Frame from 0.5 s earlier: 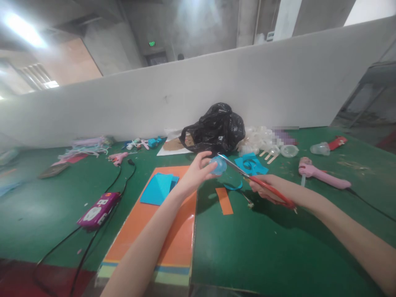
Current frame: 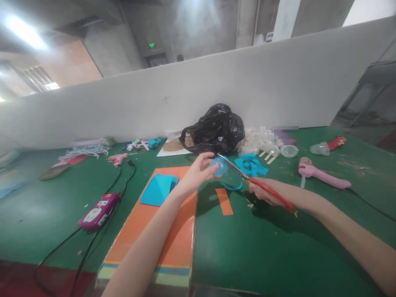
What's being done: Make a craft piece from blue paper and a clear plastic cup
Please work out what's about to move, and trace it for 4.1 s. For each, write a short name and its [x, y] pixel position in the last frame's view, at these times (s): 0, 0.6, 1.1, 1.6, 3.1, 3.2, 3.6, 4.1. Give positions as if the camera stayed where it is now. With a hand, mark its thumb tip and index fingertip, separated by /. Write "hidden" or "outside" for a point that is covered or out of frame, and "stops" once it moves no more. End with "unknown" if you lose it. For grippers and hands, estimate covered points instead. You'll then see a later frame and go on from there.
clear plastic cup with blue paper base: [218, 167] [219, 167] [218, 167] [218, 168] [217, 174] [216, 174] [217, 173] [202, 164]
left hand: [225, 165]/[219, 156] [225, 164]/[219, 158] [225, 166]/[220, 158] [224, 166]/[220, 158] [223, 173]/[219, 156] [223, 173]/[219, 156] [224, 172]/[219, 158] [209, 160]/[204, 156]

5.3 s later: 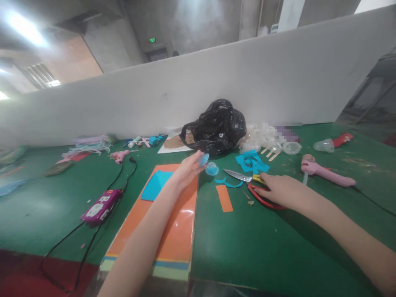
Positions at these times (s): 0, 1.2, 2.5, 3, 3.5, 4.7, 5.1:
clear plastic cup with blue paper base: [203, 160] [201, 161] hidden hidden [220, 169] [192, 146] [200, 148]
left hand: [205, 150]/[208, 154] [209, 162]/[207, 156] [219, 171]/[216, 160] [222, 171]/[220, 161] [225, 172]/[226, 168] [201, 148]/[192, 143] [207, 153]/[201, 145]
right hand: [260, 187]/[268, 188] [260, 187]/[268, 187] [260, 187]/[267, 187] [260, 187]/[268, 188] [260, 187]/[268, 188] [213, 164]/[211, 159] [251, 141]/[258, 142]

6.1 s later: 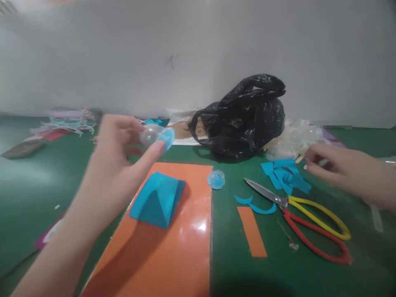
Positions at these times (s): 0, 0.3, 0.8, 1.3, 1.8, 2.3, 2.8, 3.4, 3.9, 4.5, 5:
clear plastic cup with blue paper base: [157, 138] [163, 137] [161, 141] hidden hidden hidden [186, 135] [185, 131] [172, 141] [174, 146] [180, 156]
wooden craft stick: [301, 158] [205, 164] [202, 140] [207, 140] [203, 137] [201, 144] [203, 146] [206, 147] [203, 148] [192, 149] hidden
white sheet with brown sand: [182, 130] [182, 130] [182, 130] [185, 128] [185, 135] [183, 140] stops
left hand: [178, 146]/[156, 134] [174, 138]/[162, 136] [168, 145]/[169, 143] [173, 143]/[178, 144] [176, 155]/[183, 155] [183, 161]/[189, 162] [185, 129]/[183, 128] [191, 132]/[188, 129] [180, 142]/[181, 136] [177, 142]/[167, 127] [192, 162]/[188, 147]
right hand: [306, 165]/[311, 168] [207, 155]/[210, 157] [207, 131]/[208, 133] [212, 129]/[214, 133] [210, 134]/[211, 134] [211, 141]/[211, 147] [217, 143]/[215, 149] [218, 149]/[217, 155] [216, 149]/[215, 155] [192, 149]/[195, 148] unknown

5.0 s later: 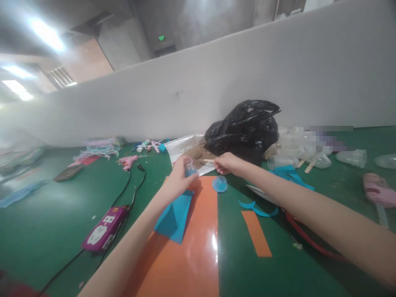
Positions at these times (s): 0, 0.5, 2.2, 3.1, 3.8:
wooden craft stick: hidden hidden [194, 157] [209, 158] [206, 161]

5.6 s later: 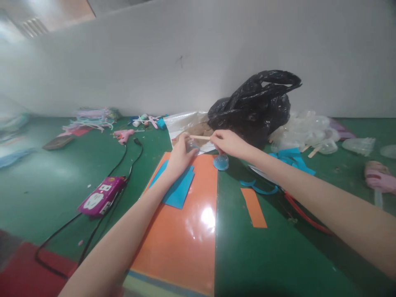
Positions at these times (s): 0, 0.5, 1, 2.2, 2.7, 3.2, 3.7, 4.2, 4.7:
wooden craft stick: [200, 138] [204, 138] [196, 141] [211, 140] [209, 139] [206, 137] [209, 137] [205, 140] [210, 138]

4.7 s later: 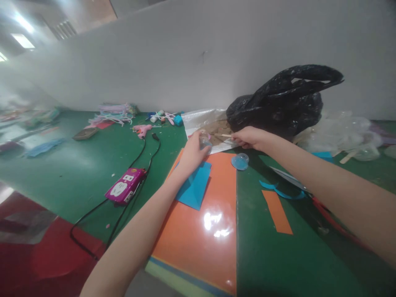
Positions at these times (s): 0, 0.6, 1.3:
wooden craft stick: [228, 135] [227, 138] [218, 137]

